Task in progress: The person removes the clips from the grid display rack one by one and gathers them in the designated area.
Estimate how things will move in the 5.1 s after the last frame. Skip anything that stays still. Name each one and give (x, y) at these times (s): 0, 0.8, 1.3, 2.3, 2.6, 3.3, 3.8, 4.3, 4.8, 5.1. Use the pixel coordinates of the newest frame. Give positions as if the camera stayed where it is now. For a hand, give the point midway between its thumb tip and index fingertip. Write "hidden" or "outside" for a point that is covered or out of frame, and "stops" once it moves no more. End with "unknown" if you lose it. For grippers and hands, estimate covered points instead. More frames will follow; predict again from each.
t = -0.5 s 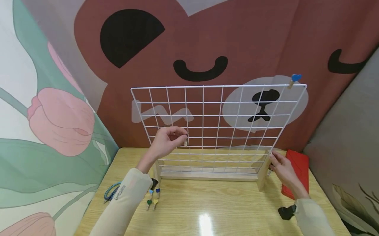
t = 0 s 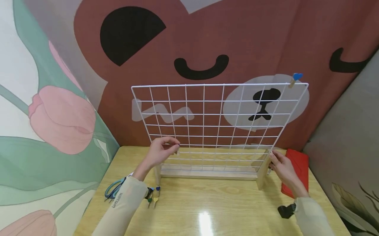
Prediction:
dark blue heart wooden clip: (176, 151) (149, 180) (138, 195) (139, 205) (139, 204) (139, 205) (139, 205) (139, 205) hidden hidden
left hand: (181, 146) (154, 176) (142, 190) (143, 202) (142, 200) (154, 179) (174, 157) (195, 135) (228, 110) (244, 96)

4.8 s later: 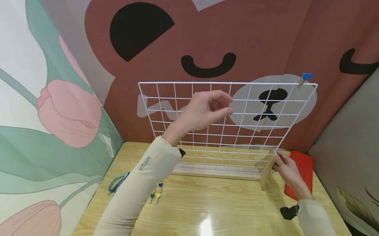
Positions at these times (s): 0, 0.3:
left hand: (234, 108) (251, 96)

